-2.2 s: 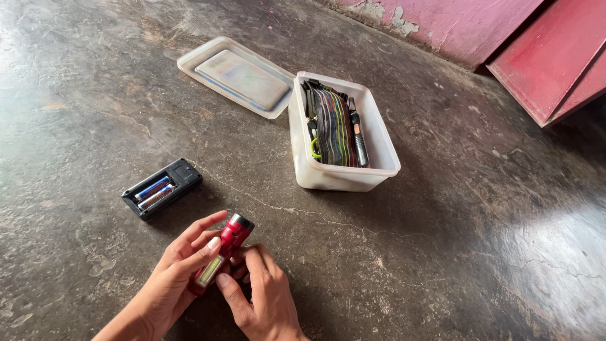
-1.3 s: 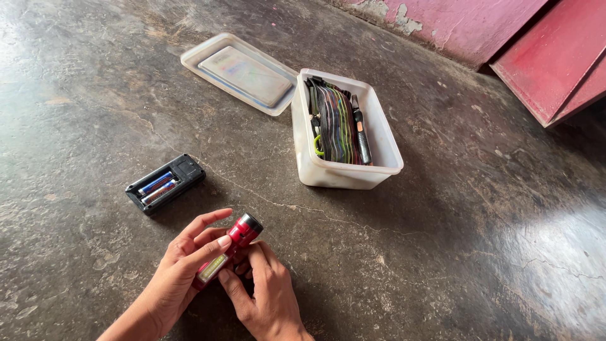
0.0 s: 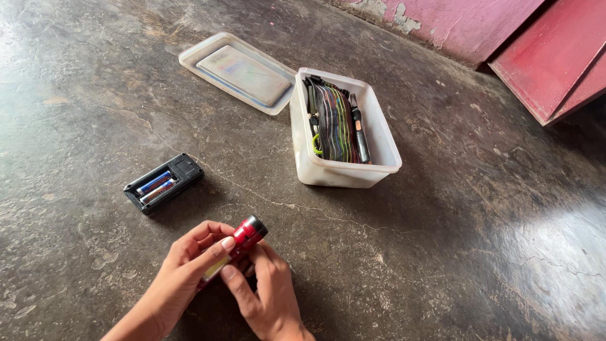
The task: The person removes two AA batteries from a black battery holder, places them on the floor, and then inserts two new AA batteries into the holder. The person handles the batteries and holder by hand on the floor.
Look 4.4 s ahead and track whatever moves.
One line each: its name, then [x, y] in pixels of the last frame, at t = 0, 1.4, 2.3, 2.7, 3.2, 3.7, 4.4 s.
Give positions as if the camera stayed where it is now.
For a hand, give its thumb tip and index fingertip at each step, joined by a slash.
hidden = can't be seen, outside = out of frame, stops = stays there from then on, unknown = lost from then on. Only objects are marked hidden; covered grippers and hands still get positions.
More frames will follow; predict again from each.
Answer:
red flashlight: [232, 249] [277, 251] [381, 264] [337, 226] [316, 211] [341, 234] [403, 245]
left hand: [230, 240]/[238, 238] [238, 242]/[239, 242] [224, 244]/[255, 205] [249, 230]/[267, 204] [247, 230]/[265, 203] [245, 227]/[264, 202] [235, 233]/[282, 203]
right hand: [224, 267]/[234, 245] [247, 252]/[261, 243] [332, 247]/[333, 264] [306, 232]/[304, 246] [293, 237]/[290, 226] [313, 262]/[314, 240] [355, 266]/[354, 239]

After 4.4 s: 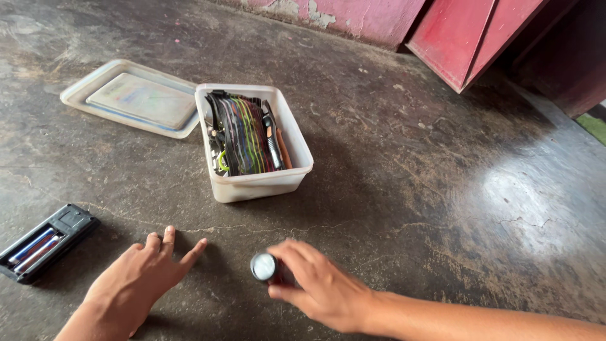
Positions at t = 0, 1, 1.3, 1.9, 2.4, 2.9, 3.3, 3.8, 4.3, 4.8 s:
red flashlight: [278, 272] [274, 155] [261, 164] [241, 173] [246, 173] stops
black battery holder with batteries: [45, 242] [45, 242] [45, 242] [45, 242] [45, 242] [45, 242] [45, 242] [133, 263] [126, 274] [124, 274]
left hand: [150, 281]/[201, 235] [177, 277]/[225, 241] [173, 273]/[226, 239] [175, 274]/[228, 240] [165, 292]/[216, 253] [92, 305]/[101, 269] [67, 290]/[48, 234] [129, 292]/[132, 264] [145, 299]/[100, 252] [136, 315]/[122, 233]
right hand: [264, 293]/[265, 262] [275, 168]/[263, 142] [264, 161]/[252, 144] [234, 203]/[232, 168] [267, 287]/[225, 275] [153, 316]/[159, 265] [161, 320]/[168, 271] [163, 318]/[171, 275] [145, 299]/[164, 263] [114, 290]/[134, 246]

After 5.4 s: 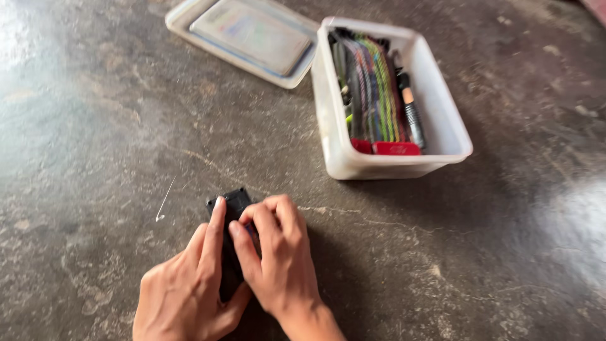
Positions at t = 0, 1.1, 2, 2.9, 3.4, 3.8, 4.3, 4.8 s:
black battery holder with batteries: [235, 241] [242, 228] [238, 226] [233, 203] [235, 209] [234, 205] [241, 206] [256, 215]
left hand: [246, 287]/[216, 197] [249, 276]/[219, 196] [248, 265]/[223, 189] [244, 259]/[209, 183] [238, 256]/[214, 181] [244, 245]/[213, 179] [247, 249]/[208, 171] [253, 261]/[227, 177]
right hand: [235, 224]/[246, 219] [231, 209]/[251, 212] [233, 209]/[246, 203] [229, 204]/[231, 193] [234, 205]/[225, 189] [239, 199]/[238, 188] [230, 195]/[249, 196] [259, 183]/[269, 205]

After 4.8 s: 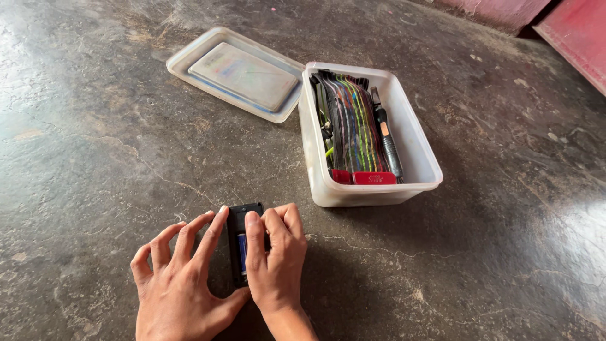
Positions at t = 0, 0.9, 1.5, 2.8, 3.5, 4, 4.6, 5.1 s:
black battery holder with batteries: [248, 244] [227, 242] [229, 238] [227, 260] [225, 251] [218, 236] [220, 245] [221, 243]
left hand: [247, 290]/[222, 209] [243, 268]/[212, 211] [244, 264]/[216, 213] [210, 289]/[203, 234] [209, 273]/[201, 227] [210, 265]/[190, 227] [230, 279]/[193, 247] [234, 278]/[194, 242]
right hand: [252, 214]/[261, 233] [238, 233]/[237, 225] [240, 231]/[241, 235] [199, 296]/[213, 277] [201, 299]/[193, 259] [207, 293]/[213, 245] [230, 287]/[226, 237] [240, 277]/[242, 236]

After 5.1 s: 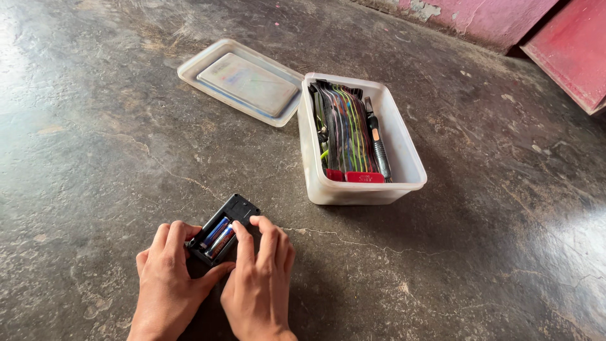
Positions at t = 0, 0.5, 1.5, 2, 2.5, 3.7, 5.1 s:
black battery holder with batteries: [223, 231] [225, 232] [215, 255] [221, 257] [222, 257] [218, 264] [217, 251]
left hand: [233, 264]/[197, 230] [237, 261]/[198, 234] [232, 289]/[186, 259] [236, 291]/[200, 236] [234, 294]/[203, 235] [190, 312]/[208, 217] [230, 298]/[223, 204]
right hand: [240, 262]/[243, 224] [249, 264]/[241, 225] [243, 280]/[228, 250] [251, 277]/[234, 253] [246, 278]/[233, 252] [208, 310]/[225, 253] [210, 249]/[226, 247]

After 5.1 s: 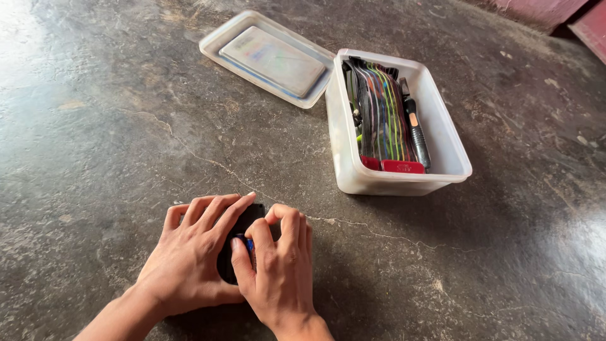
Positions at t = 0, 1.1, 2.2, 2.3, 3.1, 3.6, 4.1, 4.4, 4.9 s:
black battery holder with batteries: [242, 243] [247, 283] [234, 302] [236, 298] [229, 302] [230, 303] [227, 297] [207, 284] [221, 299]
left hand: [256, 292]/[248, 193] [256, 318]/[227, 221] [220, 246]/[251, 258] [223, 246]/[253, 260] [204, 238]/[245, 262] [207, 235]/[249, 260] [198, 233]/[245, 257] [142, 236]/[215, 250] [186, 237]/[223, 244]
right hand: [235, 241]/[252, 240] [239, 286]/[258, 253] [242, 286]/[228, 267] [248, 291]/[227, 259] [237, 286]/[228, 273] [245, 295]/[234, 269] [239, 291]/[230, 270] [225, 317]/[237, 280] [232, 303]/[242, 282]

